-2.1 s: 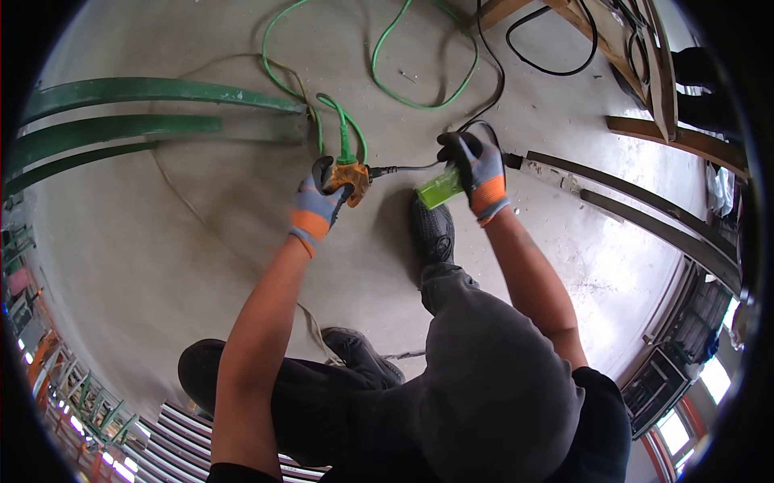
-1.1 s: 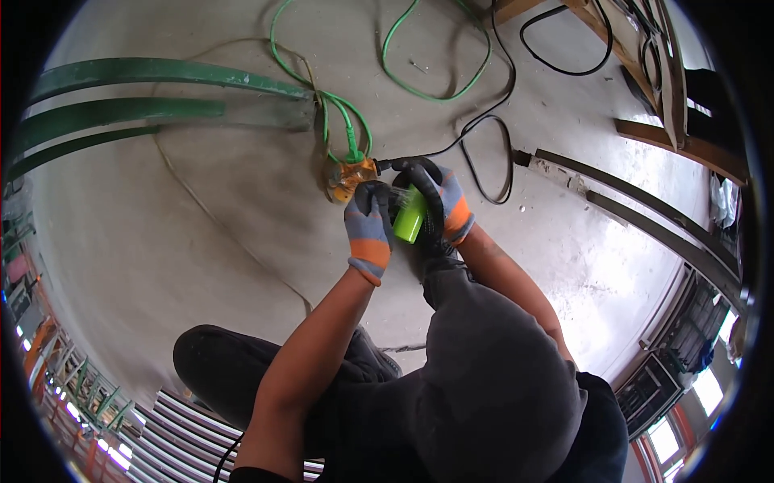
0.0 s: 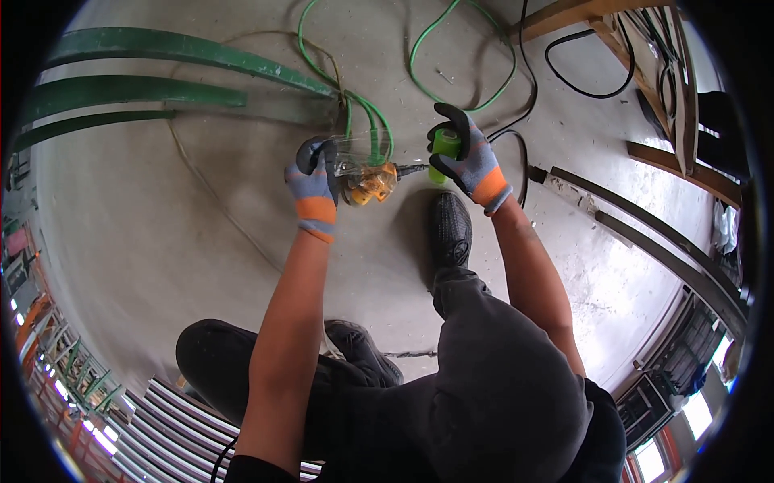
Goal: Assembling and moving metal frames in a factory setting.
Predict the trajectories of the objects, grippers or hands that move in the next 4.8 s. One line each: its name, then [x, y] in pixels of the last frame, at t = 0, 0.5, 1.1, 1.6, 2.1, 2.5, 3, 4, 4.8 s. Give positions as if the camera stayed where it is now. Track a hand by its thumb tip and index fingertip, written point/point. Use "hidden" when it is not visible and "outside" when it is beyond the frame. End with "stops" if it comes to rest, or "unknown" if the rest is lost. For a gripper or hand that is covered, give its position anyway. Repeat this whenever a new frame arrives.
green roll of stretch film: [444, 156] [457, 149] [430, 160] [426, 165] [428, 163] [426, 161] [409, 155] [441, 199] [437, 190]
orange multi-outlet socket with cords: [370, 181] [370, 181] [381, 177] [392, 183] [421, 193] [430, 194] [436, 192] [409, 186] [392, 183]
left hand: [322, 146]/[320, 138] [341, 143]/[343, 141] [385, 188]/[364, 156] [392, 194]/[379, 166] [416, 204]/[405, 175] [431, 204]/[418, 177] [439, 205]/[423, 176] [407, 175]/[405, 164] [381, 174]/[390, 162]
right hand: [437, 159]/[439, 114] [438, 155]/[437, 125] [425, 161]/[418, 144] [424, 172]/[417, 149] [440, 178]/[447, 151] [468, 164]/[464, 141] [418, 158]/[420, 150] [450, 176]/[446, 172] [444, 186]/[443, 173]

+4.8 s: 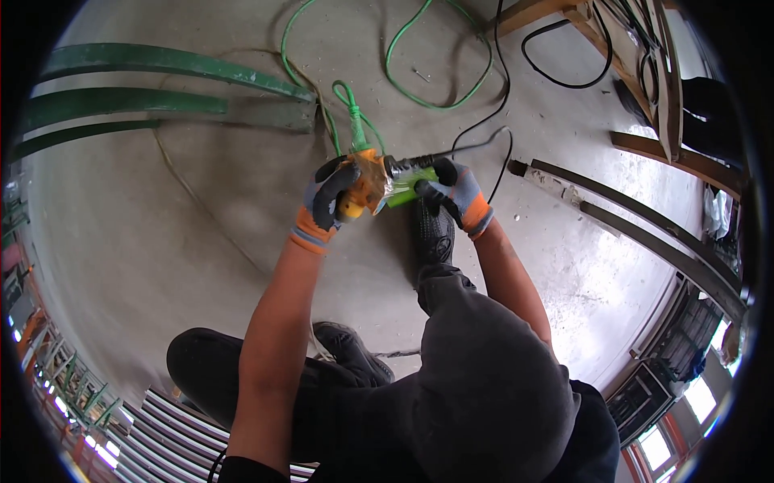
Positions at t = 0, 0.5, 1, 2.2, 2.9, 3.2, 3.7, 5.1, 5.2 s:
green roll of stretch film: [411, 187] [402, 156] [386, 165] [413, 131] [400, 187] [412, 194] hidden hidden hidden
orange multi-outlet socket with cords: [365, 182] [370, 195] [367, 200] [374, 199] [380, 156] [370, 155] [389, 176] hidden hidden
left hand: [353, 173]/[363, 162] [355, 186]/[369, 169] [350, 192]/[366, 167] [362, 191]/[367, 177] [369, 156]/[370, 152] [353, 152]/[351, 144] [359, 157]/[380, 148] [416, 193]/[416, 167] [422, 202]/[417, 171]
right hand: [418, 182]/[417, 170] [411, 176]/[415, 148] [397, 204]/[401, 172] [410, 154]/[403, 127] [389, 205]/[393, 164] [398, 206]/[419, 149] [400, 197]/[408, 145] [396, 187]/[393, 161] [396, 171]/[405, 155]

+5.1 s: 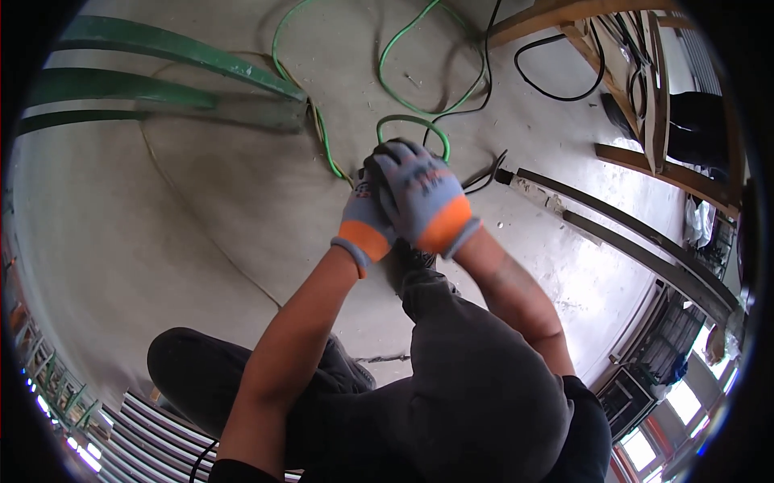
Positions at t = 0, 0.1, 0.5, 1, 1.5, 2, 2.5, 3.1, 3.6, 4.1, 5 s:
green roll of stretch film: hidden hidden [381, 167] [380, 143] [383, 162] [422, 179] [412, 172] [400, 191] [405, 201] [392, 179] [384, 201]
orange multi-outlet socket with cords: hidden hidden [392, 201] [388, 191] [382, 189] [375, 186] [372, 200] [360, 180] [370, 170] [366, 173] [375, 223]
left hand: [404, 199]/[405, 172] [409, 208]/[406, 177] [398, 212]/[388, 179] [389, 202]/[381, 175] [376, 190]/[366, 172] [367, 179]/[348, 149] [356, 191]/[368, 159] [333, 159]/[353, 148] [373, 171]/[357, 145] [389, 208]/[366, 151] [376, 232]/[387, 184]
right hand: [387, 192]/[385, 165] [386, 176]/[396, 160] [382, 182]/[377, 165] [375, 161]/[382, 134] [382, 179]/[385, 128] [422, 189]/[411, 131] [421, 165]/[387, 134] [404, 203]/[383, 171] [443, 185]/[388, 194] [430, 166]/[384, 188] [400, 205]/[383, 178]

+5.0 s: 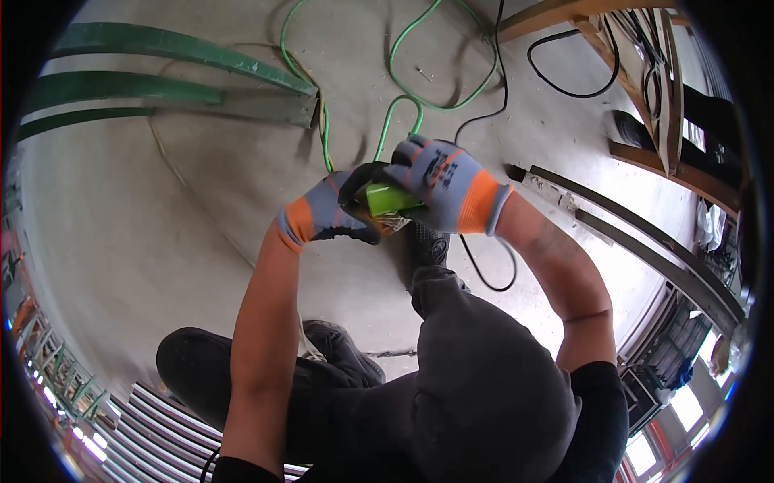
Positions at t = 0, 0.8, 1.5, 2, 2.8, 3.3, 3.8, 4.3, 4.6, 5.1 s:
green roll of stretch film: [393, 198] [405, 162] [397, 175] [473, 168] [371, 265] [399, 253] [397, 184] [398, 178] [398, 178] [413, 148]
orange multi-outlet socket with cords: [383, 220] [413, 227] [379, 213] [346, 174] [354, 158] [347, 155] [361, 158] [354, 156] [363, 160] [362, 182]
left hand: [385, 229]/[396, 180] [402, 237]/[399, 201] [376, 226]/[377, 189] [343, 182]/[340, 154] [348, 159]/[357, 142] [340, 149]/[343, 137] [355, 157]/[354, 138] [345, 155]/[346, 138] [346, 156]/[352, 141] [343, 166]/[351, 150]
right hand: [409, 202]/[392, 174] [379, 142]/[377, 116] [405, 192]/[401, 151] [473, 181]/[468, 132] [388, 280]/[348, 252] [406, 256]/[378, 220] [398, 210]/[379, 192] [410, 211]/[420, 170] [393, 195]/[409, 153] [405, 177]/[420, 120]

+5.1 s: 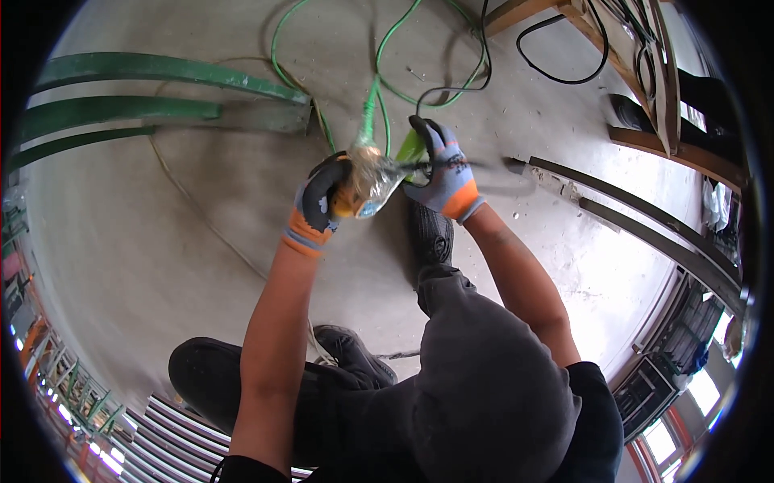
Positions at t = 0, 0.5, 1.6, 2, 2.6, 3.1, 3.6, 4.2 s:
green roll of stretch film: [412, 149] [379, 157] [392, 172] [418, 160] [440, 177] [401, 199] [418, 195] [428, 174]
orange multi-outlet socket with cords: [364, 185] [378, 217] [392, 218] [380, 180] [382, 191] [364, 179] [376, 171] [381, 177]
left hand: [344, 170]/[352, 154] [380, 200]/[386, 172] [391, 201]/[375, 171] [369, 168]/[363, 155] [371, 177]/[374, 151] [345, 159]/[352, 152] [368, 163]/[350, 142] [398, 202]/[364, 152]
right hand: [407, 177]/[416, 120] [379, 191]/[389, 119] [389, 175]/[404, 155] [412, 181]/[416, 129] [439, 174]/[416, 141] [405, 213]/[388, 170] [441, 180]/[400, 174] [461, 146]/[415, 167]

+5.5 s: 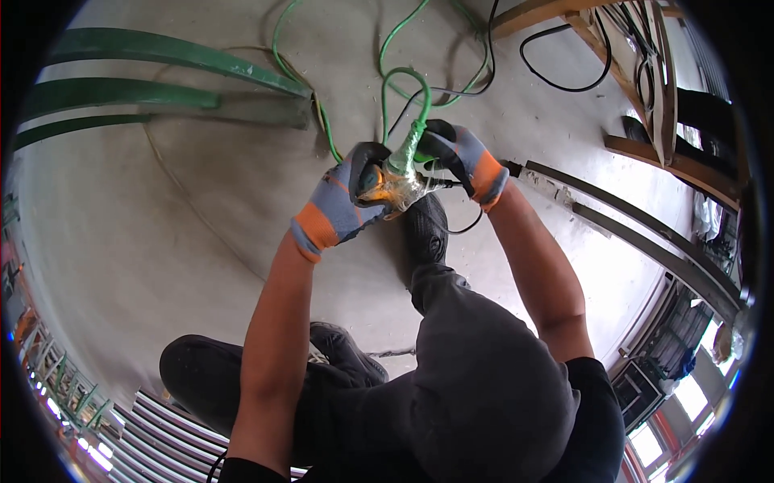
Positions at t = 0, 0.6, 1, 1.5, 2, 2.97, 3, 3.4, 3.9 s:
green roll of stretch film: [422, 151] [397, 133] [393, 145] [400, 154] [394, 158] [371, 196] [370, 197] [382, 187] [397, 196]
orange multi-outlet socket with cords: [391, 187] [388, 182] [388, 183] [382, 180] [368, 172] [348, 211] [347, 209] [360, 197] [376, 180]
left hand: [389, 208]/[381, 155] [391, 198]/[364, 138] [391, 203]/[371, 138] [382, 193]/[371, 136] [364, 182]/[359, 133] [362, 171]/[363, 174] [360, 171]/[361, 176] [374, 157]/[364, 172] [387, 129]/[363, 140]
right hand: [417, 140]/[412, 129] [432, 116]/[378, 130] [424, 129]/[393, 141] [392, 166]/[407, 125] [381, 178]/[404, 127] [368, 207]/[371, 161] [366, 208]/[370, 162] [368, 202]/[387, 148] [390, 216]/[399, 172]

